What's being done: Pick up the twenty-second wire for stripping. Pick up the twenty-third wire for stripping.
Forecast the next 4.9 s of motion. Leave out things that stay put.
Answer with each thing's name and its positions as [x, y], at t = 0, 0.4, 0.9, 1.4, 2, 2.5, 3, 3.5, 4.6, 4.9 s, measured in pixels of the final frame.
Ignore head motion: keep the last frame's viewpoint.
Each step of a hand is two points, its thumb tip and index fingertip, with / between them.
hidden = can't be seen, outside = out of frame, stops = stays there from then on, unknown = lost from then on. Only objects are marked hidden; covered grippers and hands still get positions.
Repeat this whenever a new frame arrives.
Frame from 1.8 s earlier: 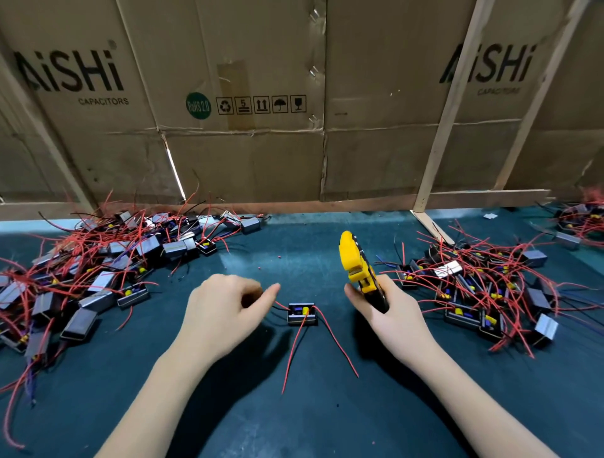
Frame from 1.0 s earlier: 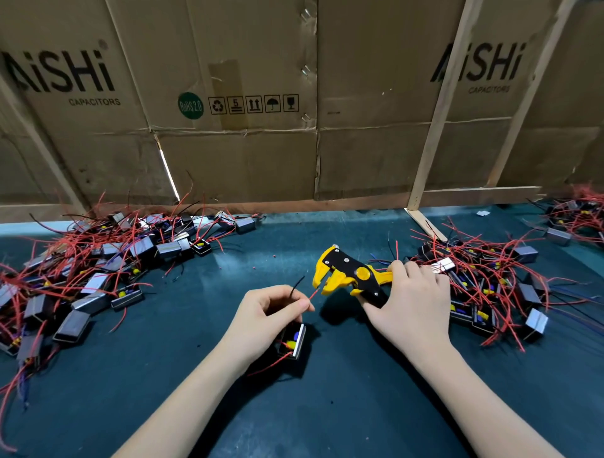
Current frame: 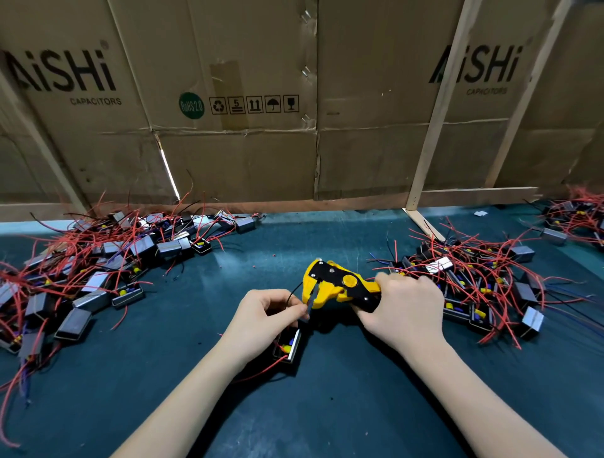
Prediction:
yellow and black wire stripper: [340, 286] [360, 275] [343, 285] [348, 281] [339, 303] [392, 273] [410, 241] [372, 264] [346, 285] [340, 284]
small black module with red wires: [288, 344] [294, 352] [294, 355] [294, 357] hidden hidden hidden hidden hidden hidden
small black module with red wires: [127, 296] [127, 296] [127, 296] [127, 296] [163, 290] [193, 285] [290, 319] [292, 321] [295, 324] [299, 328]
left hand: [305, 304]/[305, 320] [307, 306]/[312, 328] [303, 305]/[309, 332] [303, 307]/[307, 330] [171, 283]/[163, 265] [203, 296]/[203, 280] [283, 294]/[285, 287] [276, 301]/[293, 296] [299, 302]/[297, 308] [301, 303]/[298, 310]
right hand: [354, 307]/[384, 295] [364, 294]/[397, 280] [353, 304]/[384, 291] [361, 303]/[389, 287] [346, 323]/[359, 302] [406, 300]/[432, 283] [392, 258]/[410, 263] [367, 279]/[390, 278] [359, 306]/[385, 291] [355, 302]/[380, 289]

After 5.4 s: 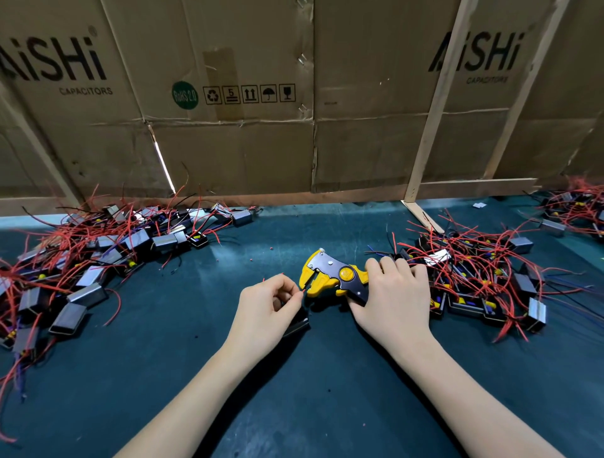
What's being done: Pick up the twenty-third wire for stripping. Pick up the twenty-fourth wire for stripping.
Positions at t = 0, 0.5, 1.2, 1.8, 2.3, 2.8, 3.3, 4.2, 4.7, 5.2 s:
yellow and black wire stripper: [335, 278] [339, 279] [337, 278] [346, 277] [342, 276] [336, 281] [357, 261] [372, 260] [378, 246] [370, 253]
small black module with red wires: [296, 324] [303, 324] [300, 324] [301, 324] [300, 324] [300, 326] [296, 309] hidden hidden hidden
small black module with red wires: [87, 295] [87, 295] [87, 295] [87, 295] [87, 295] [87, 295] [87, 295] [209, 300] [284, 303] [283, 309]
left hand: [298, 296]/[297, 304] [302, 295]/[303, 301] [302, 297]/[301, 304] [299, 315]/[298, 302] [304, 307]/[304, 301] [304, 310]/[286, 296] [307, 317]/[289, 297] [138, 293]/[121, 282] [280, 310]/[283, 301] [297, 319]/[308, 311]
right hand: [353, 298]/[378, 284] [354, 301]/[380, 287] [350, 298]/[377, 285] [359, 296]/[385, 284] [358, 292]/[381, 276] [353, 300]/[377, 293] [361, 277]/[388, 269] [364, 274]/[386, 282] [364, 263]/[364, 272] [358, 271]/[383, 283]

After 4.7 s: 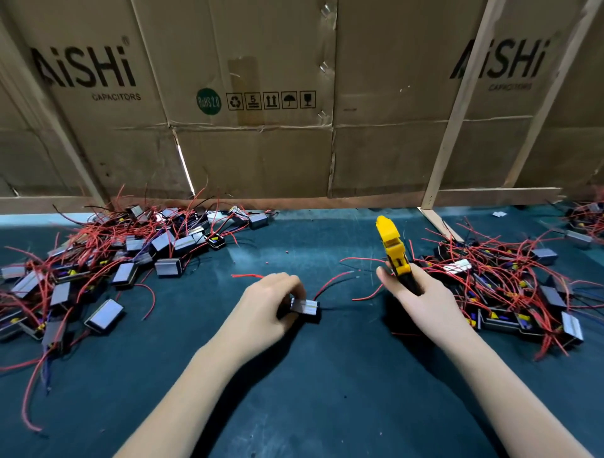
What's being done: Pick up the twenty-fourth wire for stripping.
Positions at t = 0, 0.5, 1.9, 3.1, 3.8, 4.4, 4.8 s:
yellow and black wire stripper: [396, 253] [388, 260] [360, 277] [383, 272] [377, 278] [373, 276] [370, 283]
small black module with red wires: [302, 307] [302, 313] [306, 326] [302, 331] [298, 318] [301, 329] [308, 336]
left hand: [296, 314]/[299, 305] [313, 324]/[325, 316] [326, 301]/[320, 317] [318, 314]/[322, 324] [318, 296]/[322, 314] [317, 299]/[318, 320] [319, 306]/[318, 326]
right hand: [382, 270]/[381, 279] [375, 278]/[400, 290] [371, 295]/[408, 280] [386, 289]/[418, 277] [385, 296]/[418, 280] [375, 293]/[411, 285] [374, 295]/[407, 296]

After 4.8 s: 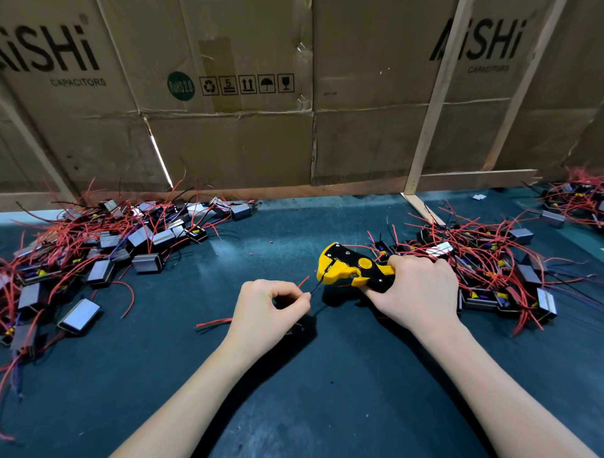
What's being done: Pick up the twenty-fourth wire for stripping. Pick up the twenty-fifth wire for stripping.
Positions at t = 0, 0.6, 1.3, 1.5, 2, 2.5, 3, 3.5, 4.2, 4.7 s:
yellow and black wire stripper: [355, 269] [377, 247] [329, 311] [348, 283] [422, 223] [392, 236] [380, 245] [358, 260] [346, 265] [348, 270]
small black module with red wires: [293, 325] [342, 329] [365, 304] [373, 296] [393, 275] [393, 275] hidden hidden hidden hidden
small black module with red wires: [147, 263] [147, 263] [151, 261] [152, 260] [209, 256] [287, 297] [296, 294] [300, 308] [297, 314] [298, 318]
left hand: [304, 295]/[303, 315] [311, 294]/[317, 258] [156, 283]/[147, 264] [151, 285]/[140, 266] [223, 267]/[209, 253] [276, 300]/[286, 284] [294, 310]/[306, 301] [305, 292]/[311, 300] [303, 292]/[305, 308] [303, 295]/[304, 295]
right hand: [358, 281]/[391, 280] [380, 268]/[412, 261] [338, 326]/[351, 301] [362, 298]/[379, 277] [407, 238]/[431, 243] [384, 252]/[412, 247] [377, 261]/[404, 251] [368, 279]/[398, 264] [360, 288]/[387, 278] [364, 288]/[389, 273]

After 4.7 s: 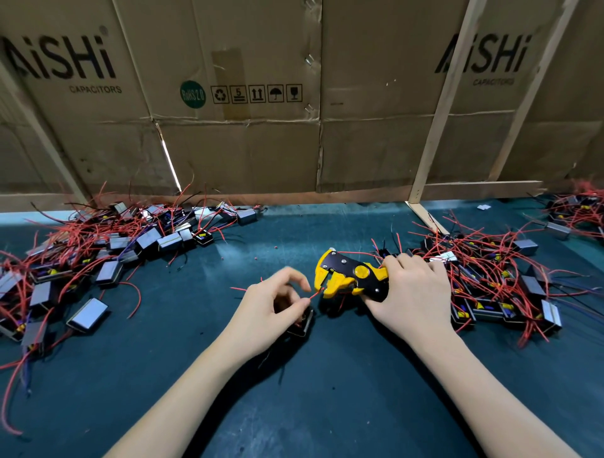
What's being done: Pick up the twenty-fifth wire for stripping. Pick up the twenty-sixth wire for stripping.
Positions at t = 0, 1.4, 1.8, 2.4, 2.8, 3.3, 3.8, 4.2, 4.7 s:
yellow and black wire stripper: [351, 277] [347, 277] [352, 273] [363, 271] [361, 267] [357, 267] [368, 256] [387, 249] [327, 300]
small black module with red wires: [301, 322] [303, 328] [308, 333] [304, 315] [301, 316] [299, 318] [317, 300] [324, 270] [324, 270]
left hand: [306, 300]/[308, 300] [304, 305]/[305, 303] [299, 335]/[310, 331] [311, 299]/[306, 318] [311, 303]/[303, 321] [312, 304]/[299, 322] [312, 318]/[330, 290] [176, 278]/[163, 263] [195, 292]/[208, 267]
right hand: [366, 295]/[392, 281] [364, 297]/[390, 288] [368, 293]/[393, 281] [378, 290]/[398, 272] [375, 287]/[397, 271] [375, 281]/[397, 277] [382, 273]/[403, 260] [382, 277]/[390, 258] [339, 321]/[336, 297]

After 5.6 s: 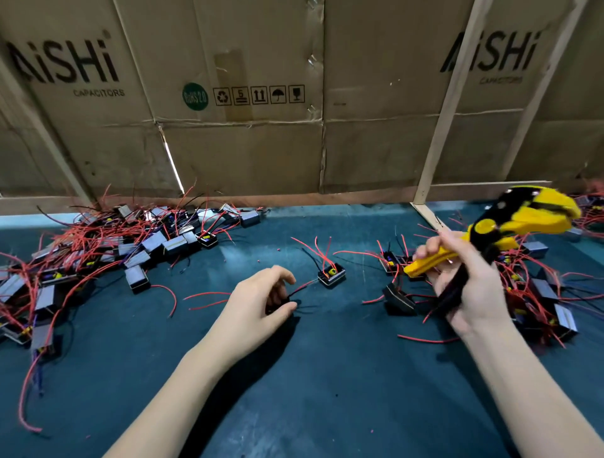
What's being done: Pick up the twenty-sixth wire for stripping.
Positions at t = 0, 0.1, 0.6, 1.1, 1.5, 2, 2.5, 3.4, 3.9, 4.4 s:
yellow and black wire stripper: [495, 229] [508, 231] [378, 271] [417, 242] [374, 264] [364, 273] [359, 279] [349, 283] [362, 279] [361, 281]
small black module with red wires: [276, 300] [277, 301] [274, 300] [284, 313] [281, 312] [293, 328] [299, 330] [301, 333] [298, 337] [292, 327]
left hand: [295, 306]/[294, 290] [294, 305]/[296, 297] [296, 293]/[290, 298] [293, 298]/[293, 300] [294, 292]/[295, 297] [312, 311]/[313, 317] [316, 309]/[316, 314] [310, 310]/[308, 314] [309, 315]/[313, 313] [311, 308]/[304, 318]
right hand: [443, 230]/[447, 245] [467, 224]/[464, 245] [357, 310]/[362, 317] [392, 254]/[395, 265] [351, 291]/[347, 303] [375, 299]/[408, 278] [377, 304]/[405, 282] [366, 304]/[396, 294] [373, 300]/[404, 285] [375, 303]/[404, 286]

